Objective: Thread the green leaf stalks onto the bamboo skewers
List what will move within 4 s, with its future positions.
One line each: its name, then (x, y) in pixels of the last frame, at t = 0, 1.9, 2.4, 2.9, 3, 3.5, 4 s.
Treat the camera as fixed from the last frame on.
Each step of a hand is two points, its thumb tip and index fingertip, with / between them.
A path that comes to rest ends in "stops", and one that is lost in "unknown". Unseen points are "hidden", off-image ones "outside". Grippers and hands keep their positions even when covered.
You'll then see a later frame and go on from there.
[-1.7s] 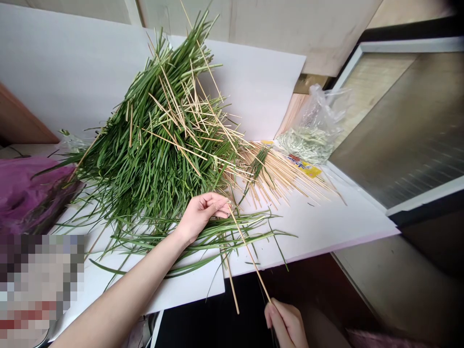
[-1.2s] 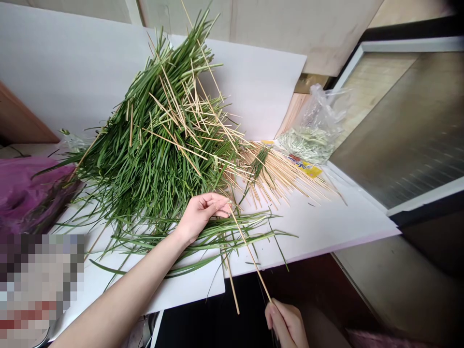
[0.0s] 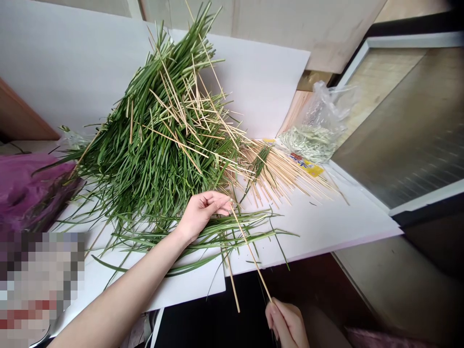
bamboo skewer: (253, 258) (256, 252) (250, 199) (229, 0) outside (130, 57) hidden
green leaf stalk: (210, 218) (217, 232) (217, 193) (217, 158) (182, 108) hidden hidden
left hand: (232, 200)/(231, 202) (242, 219)/(240, 221) (216, 190)/(223, 198) (197, 184)/(209, 200) (197, 184)/(212, 197) (206, 189)/(211, 198) (209, 194)/(212, 200)

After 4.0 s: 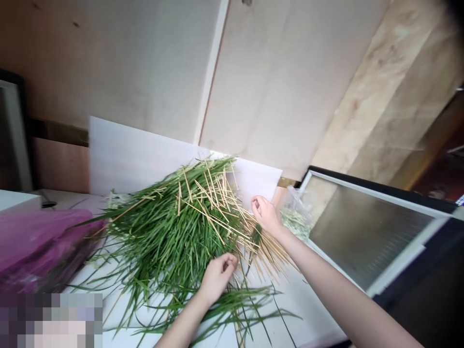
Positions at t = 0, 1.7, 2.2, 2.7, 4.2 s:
green leaf stalk: hidden hidden (236, 298) (234, 288) (242, 294)
left hand: (236, 264)/(237, 270) (252, 301)/(258, 288) (246, 297)/(250, 298) (243, 281)/(250, 278) (254, 282)/(251, 284)

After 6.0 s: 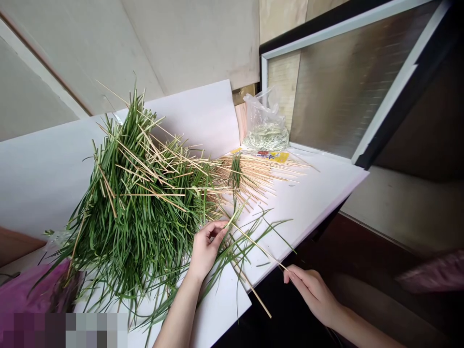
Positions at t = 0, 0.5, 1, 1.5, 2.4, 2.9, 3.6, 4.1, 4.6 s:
green leaf stalk: (220, 245) (220, 246) (221, 248) (222, 250) (232, 260) stops
left hand: (227, 229)/(230, 225) (227, 230)/(231, 228) (231, 231)/(232, 230) (233, 232)/(234, 232) (244, 241)/(245, 245) (238, 236)/(241, 235) (228, 227)/(225, 233) (220, 224)/(219, 238) (237, 237)/(236, 231)

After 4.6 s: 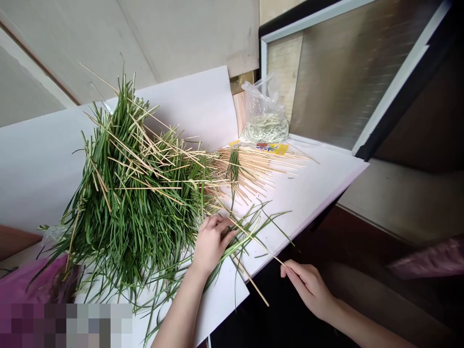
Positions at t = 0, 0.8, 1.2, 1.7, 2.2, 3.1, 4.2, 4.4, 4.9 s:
green leaf stalk: (216, 239) (213, 234) (211, 237) (217, 240) (216, 240) (217, 241) (228, 249) (232, 250) (231, 251)
left hand: (235, 230)/(234, 224) (220, 224)/(225, 215) (220, 219)/(220, 213) (227, 226)/(230, 214) (226, 222)/(228, 215) (224, 223)/(228, 222) (244, 236)/(245, 237) (246, 238)/(248, 238) (238, 234)/(239, 234)

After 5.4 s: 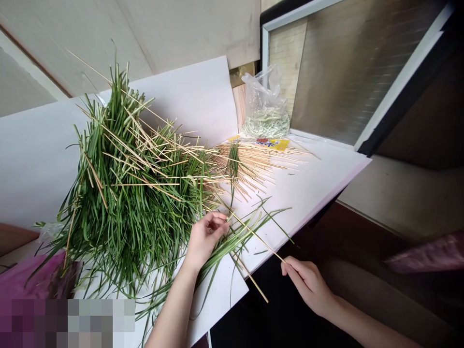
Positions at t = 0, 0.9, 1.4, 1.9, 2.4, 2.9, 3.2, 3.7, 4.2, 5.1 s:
bamboo skewer: (257, 235) (258, 239) (258, 239) (258, 239) (258, 240) (257, 239) (278, 234) (284, 246) (285, 239) (274, 230)
green leaf stalk: (229, 250) (229, 252) (229, 252) (229, 253) (229, 252) (230, 252) (239, 242) (248, 245) (247, 244) (238, 241)
green leaf stalk: (227, 246) (227, 248) (227, 248) (227, 249) (227, 248) (228, 249) (237, 239) (245, 242) (245, 240) (236, 237)
green leaf stalk: (216, 235) (215, 235) (215, 236) (216, 237) (218, 239) (223, 243) (235, 236) (244, 239) (244, 236) (233, 234)
left hand: (230, 224)/(227, 220) (226, 220)/(226, 215) (227, 220)/(228, 216) (230, 220)/(230, 218) (233, 224)/(232, 224) (236, 226)/(239, 227) (213, 212)/(219, 210) (224, 223)/(227, 221) (214, 238)/(217, 237) (211, 225)/(208, 222)
right hand: (287, 263)/(288, 279) (287, 264)/(288, 280) (288, 265)/(288, 280) (288, 265)/(287, 280) (287, 265)/(287, 280) (288, 265)/(287, 280) (299, 260)/(294, 275) (305, 270)/(305, 290) (304, 266)/(307, 288) (290, 249)/(300, 268)

